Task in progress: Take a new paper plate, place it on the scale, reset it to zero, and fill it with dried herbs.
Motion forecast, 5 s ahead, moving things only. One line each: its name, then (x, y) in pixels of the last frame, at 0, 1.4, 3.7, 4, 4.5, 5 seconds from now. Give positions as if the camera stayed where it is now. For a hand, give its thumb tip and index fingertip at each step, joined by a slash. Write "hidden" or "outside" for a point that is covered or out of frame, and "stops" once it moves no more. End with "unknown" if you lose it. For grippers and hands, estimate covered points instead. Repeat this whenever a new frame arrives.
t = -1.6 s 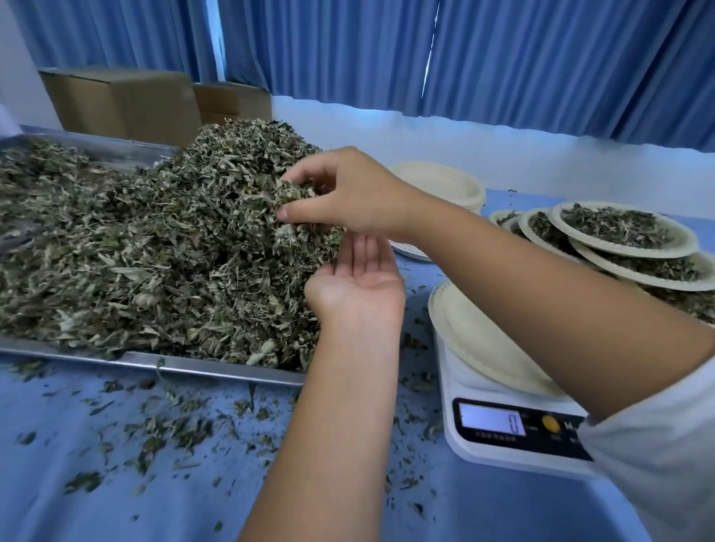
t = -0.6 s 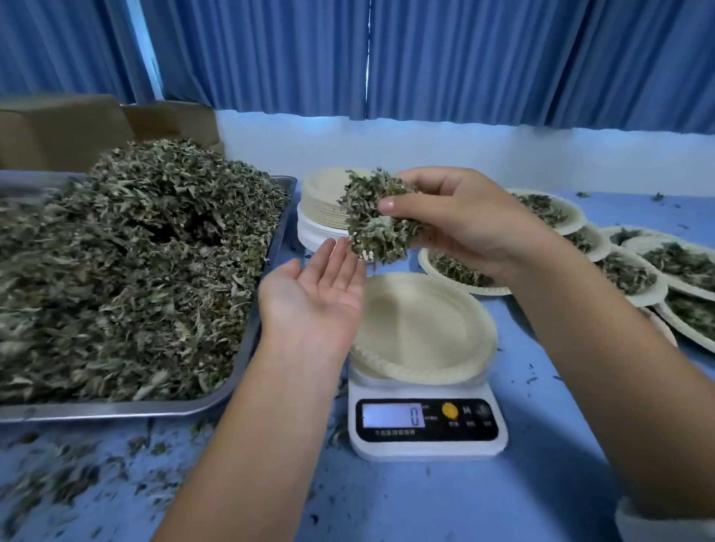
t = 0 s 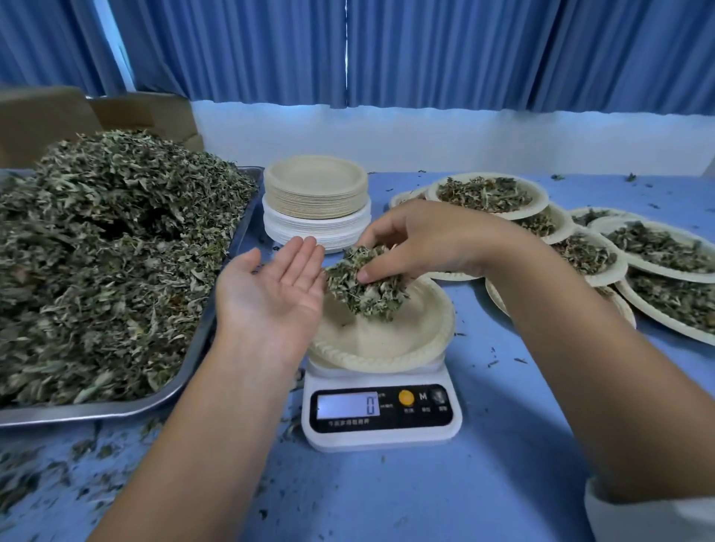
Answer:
clump of dried herbs: (368, 283) (371, 313) (371, 313) (371, 313) hidden hidden
clump of dried herbs: hidden hidden (186, 212) (302, 223) (349, 293) hidden
left hand: (269, 247)/(313, 238) (268, 253)/(309, 247) (210, 266)/(245, 241) (231, 251)/(278, 231) (259, 251)/(305, 240) (263, 254)/(308, 245)
right hand: (354, 278)/(354, 265) (347, 290)/(345, 291) (176, 217)/(176, 195) (297, 225)/(292, 211) (332, 279)/(344, 283) (342, 288)/(346, 276)

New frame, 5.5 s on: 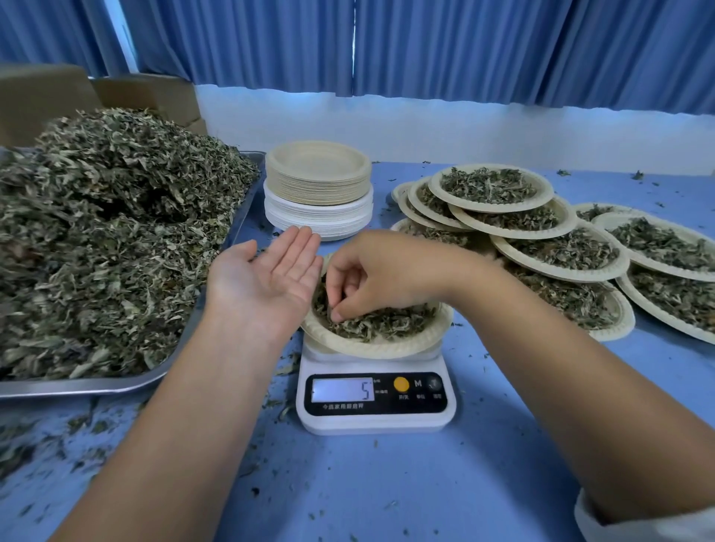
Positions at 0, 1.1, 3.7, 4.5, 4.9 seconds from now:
pinch of dried herbs: hidden hidden (198, 192) (365, 260) (377, 229)
left hand: (265, 239)/(310, 229) (260, 236)/(306, 227) (208, 245)/(252, 223) (342, 231)/(348, 209) (342, 236)/(355, 222)
right hand: (327, 319)/(330, 308) (359, 293)/(355, 267) (200, 187)/(197, 171) (366, 262)/(358, 255) (365, 243)/(369, 227)

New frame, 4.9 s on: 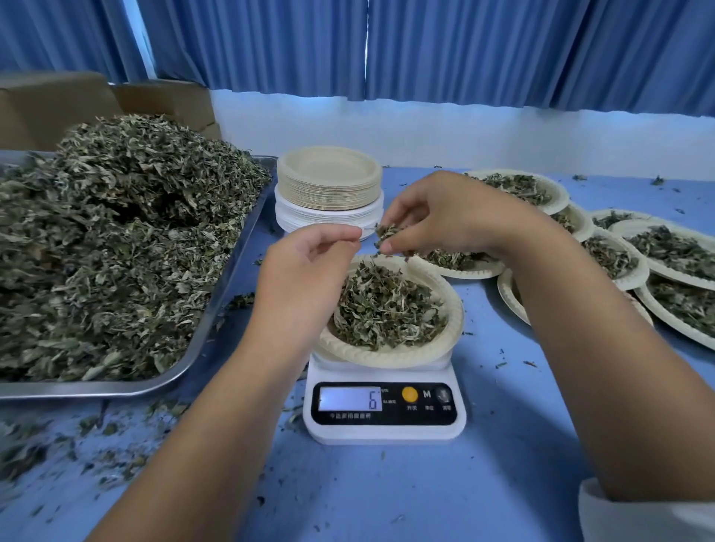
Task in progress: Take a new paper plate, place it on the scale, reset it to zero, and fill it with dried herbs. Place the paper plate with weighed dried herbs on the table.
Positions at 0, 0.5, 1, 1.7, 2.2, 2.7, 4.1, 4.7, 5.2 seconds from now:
beige paper plate: (385, 312) (385, 312) (385, 312) (385, 312) (385, 312) (385, 312) (672, 269) (693, 249) (687, 249)
left hand: (352, 243)/(365, 229) (358, 257)/(386, 249) (380, 268)/(400, 286) (331, 233)/(358, 242) (331, 230)/(358, 240) (305, 267)/(311, 250) (600, 258)/(604, 241) (651, 243)/(641, 229) (643, 249)/(646, 225)
right hand: (374, 250)/(379, 233) (378, 247)/(383, 229) (378, 247)/(384, 232) (377, 242)/(390, 255) (381, 253)/(367, 258) (416, 261)/(420, 259) (682, 221)/(670, 230) (702, 221)/(690, 223) (708, 228)/outside

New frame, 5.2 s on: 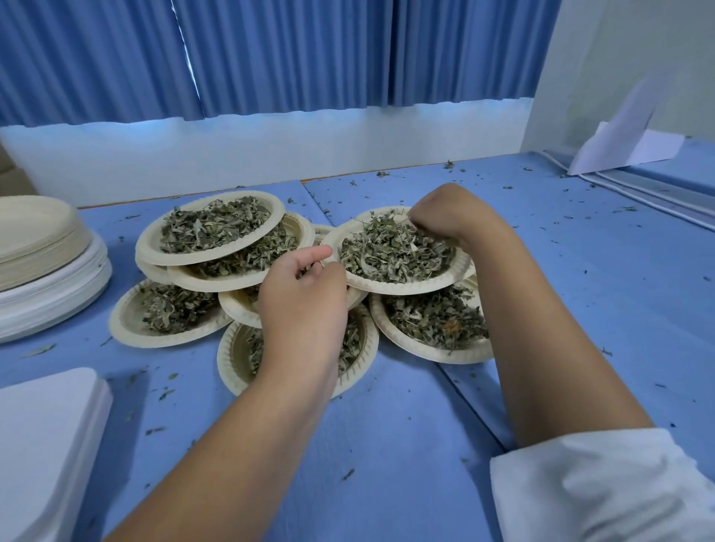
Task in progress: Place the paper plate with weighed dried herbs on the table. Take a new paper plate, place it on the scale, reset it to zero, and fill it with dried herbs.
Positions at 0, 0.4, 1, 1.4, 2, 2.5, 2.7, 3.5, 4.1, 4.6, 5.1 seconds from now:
beige paper plate: (394, 250) (387, 248) (377, 243) stops
beige paper plate: (11, 227) (11, 227) (11, 227) (11, 227) (11, 227) (11, 227) (11, 227) outside outside outside outside
left hand: (333, 268)/(330, 240) (330, 267)/(331, 238) (323, 261)/(326, 239) (312, 245)/(320, 226) (77, 286)/(81, 250) outside outside outside outside outside outside
right hand: (426, 220)/(432, 216) (430, 220)/(433, 224) (432, 214)/(437, 209) (413, 191)/(412, 211) (143, 240)/(153, 257) outside outside outside outside (45, 345)/outside (64, 374)/(3, 352)

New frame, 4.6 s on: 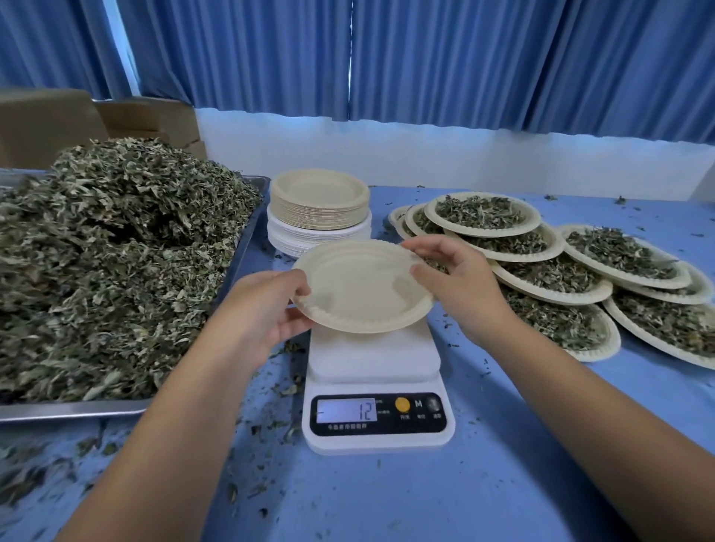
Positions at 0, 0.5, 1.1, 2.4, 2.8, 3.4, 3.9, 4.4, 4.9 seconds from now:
beige paper plate: (363, 285) (369, 319) (374, 329) stops
clump of dried herbs: hidden hidden hidden (163, 276) (169, 252) (189, 223) (315, 241) (358, 279) (368, 308)
left hand: (308, 293)/(312, 287) (301, 292)/(299, 310) (269, 267)/(271, 263) unknown
right hand: (417, 269)/(403, 247) (413, 291)/(393, 267) (306, 257)/(289, 248) (178, 276)/(152, 271) (164, 256)/(149, 235) (190, 225)/(184, 199) (319, 243)/(320, 216) (358, 281)/(350, 261) (366, 291)/(361, 285)

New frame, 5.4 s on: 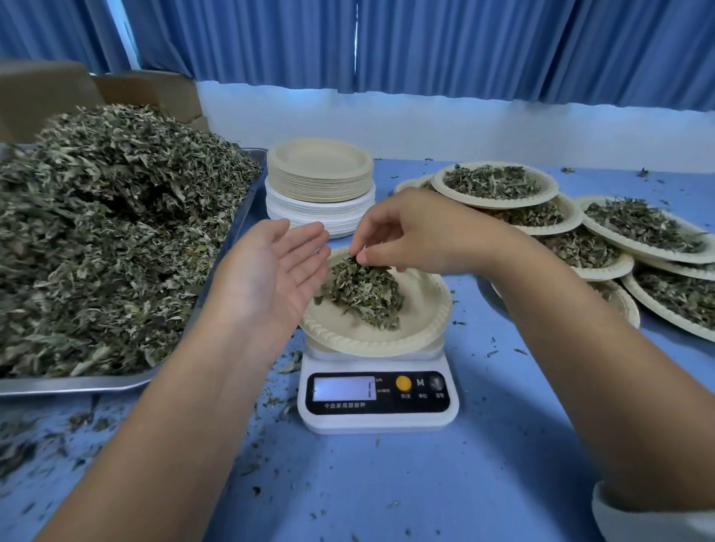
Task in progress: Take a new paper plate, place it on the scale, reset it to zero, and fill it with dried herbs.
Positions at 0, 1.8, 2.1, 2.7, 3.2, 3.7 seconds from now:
beige paper plate: (377, 303) (141, 191) (253, 188) (372, 292) (374, 300) (374, 300)
left hand: (291, 223)/(325, 227) (215, 264)/(203, 237) (238, 244)/(254, 223) (301, 276)/(310, 291) (293, 242)/(291, 255) (304, 232)/(317, 247)
right hand: (357, 257)/(351, 256) (125, 138)/(126, 148) (313, 160)/(301, 162) (424, 271)/(415, 256) (442, 243)/(442, 257) (455, 310)/(454, 357)

